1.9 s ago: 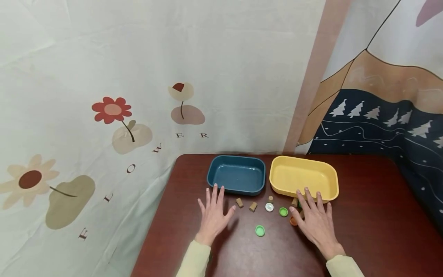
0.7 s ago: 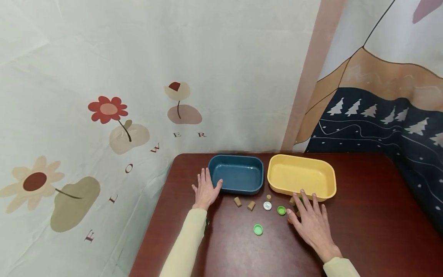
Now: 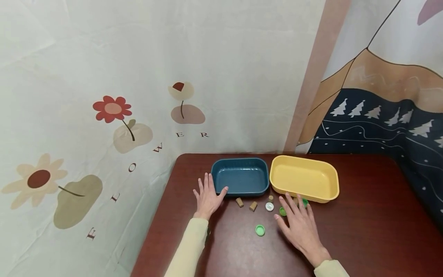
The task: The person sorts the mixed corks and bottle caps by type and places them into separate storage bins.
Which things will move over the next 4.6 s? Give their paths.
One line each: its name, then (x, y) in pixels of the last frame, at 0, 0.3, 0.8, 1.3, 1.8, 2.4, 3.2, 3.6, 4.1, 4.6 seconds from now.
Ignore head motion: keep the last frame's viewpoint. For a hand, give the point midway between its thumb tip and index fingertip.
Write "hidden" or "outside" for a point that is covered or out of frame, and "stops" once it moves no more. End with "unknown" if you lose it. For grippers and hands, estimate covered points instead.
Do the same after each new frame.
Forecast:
brown cork: (253, 205) (253, 205) hidden hidden hidden (258, 200) (254, 184) (251, 184) (259, 190) (259, 190)
right hand: (272, 208) (257, 210) (244, 209) (244, 205) (245, 207) (251, 199) (246, 184) (242, 182) (243, 180) (260, 179)

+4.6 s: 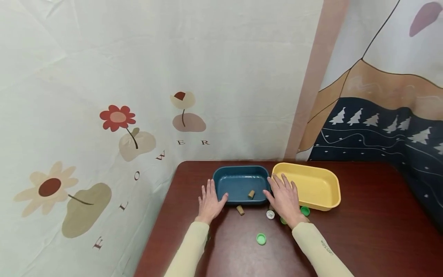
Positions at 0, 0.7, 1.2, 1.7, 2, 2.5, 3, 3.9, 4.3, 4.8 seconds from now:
dark blue plastic bin: (241, 185) (241, 185) (250, 186) stops
yellow plastic bin: (306, 185) (306, 185) (315, 186) stops
right hand: (260, 186) (274, 192) (271, 189) stops

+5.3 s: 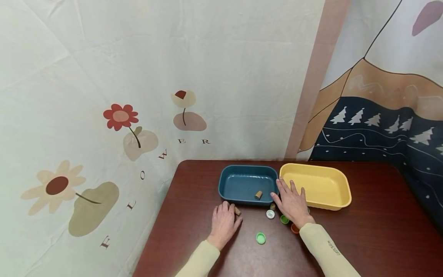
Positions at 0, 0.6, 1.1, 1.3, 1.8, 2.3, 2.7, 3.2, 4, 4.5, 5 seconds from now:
brown cork: (237, 211) (235, 215) (232, 217) (231, 214) (236, 204) (243, 191) (245, 187) (246, 188) (248, 192) stops
left hand: (232, 215) (230, 216) (228, 216) (228, 212) (233, 202) (240, 190) (242, 186) (244, 189) (224, 180) (223, 186) unknown

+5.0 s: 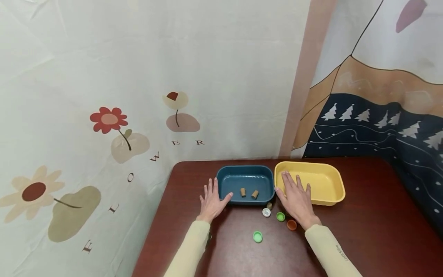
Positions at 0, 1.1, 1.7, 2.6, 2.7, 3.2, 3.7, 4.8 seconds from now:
brown cork: hidden (299, 218) (299, 218) (299, 221) (299, 222) (300, 219) (292, 211) (254, 189)
right hand: (274, 181) (305, 204) (294, 219) (293, 223) (294, 223) (294, 220) (286, 212) (248, 190)

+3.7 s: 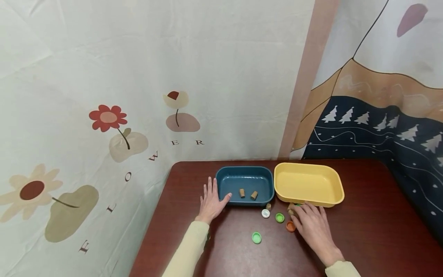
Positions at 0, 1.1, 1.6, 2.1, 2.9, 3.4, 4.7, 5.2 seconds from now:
brown cork: (291, 212) (254, 190) (249, 188) (246, 188) (249, 193) stops
right hand: (286, 213) (248, 191) (241, 188) (239, 188) (248, 182) (260, 188) (265, 205) (265, 207)

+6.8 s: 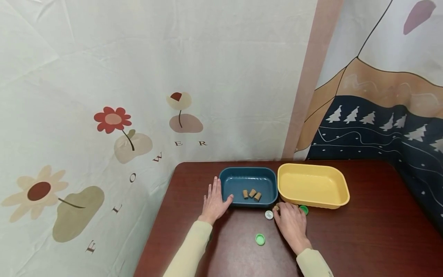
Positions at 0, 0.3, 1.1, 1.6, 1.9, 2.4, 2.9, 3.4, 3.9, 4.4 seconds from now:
brown cork: (276, 209) (274, 207) (263, 192) (257, 184) (257, 183) (257, 185) stops
right hand: (271, 209) (269, 208) (256, 194) (250, 184) (249, 183) (249, 185) (249, 182) (259, 177) (273, 186) (279, 204)

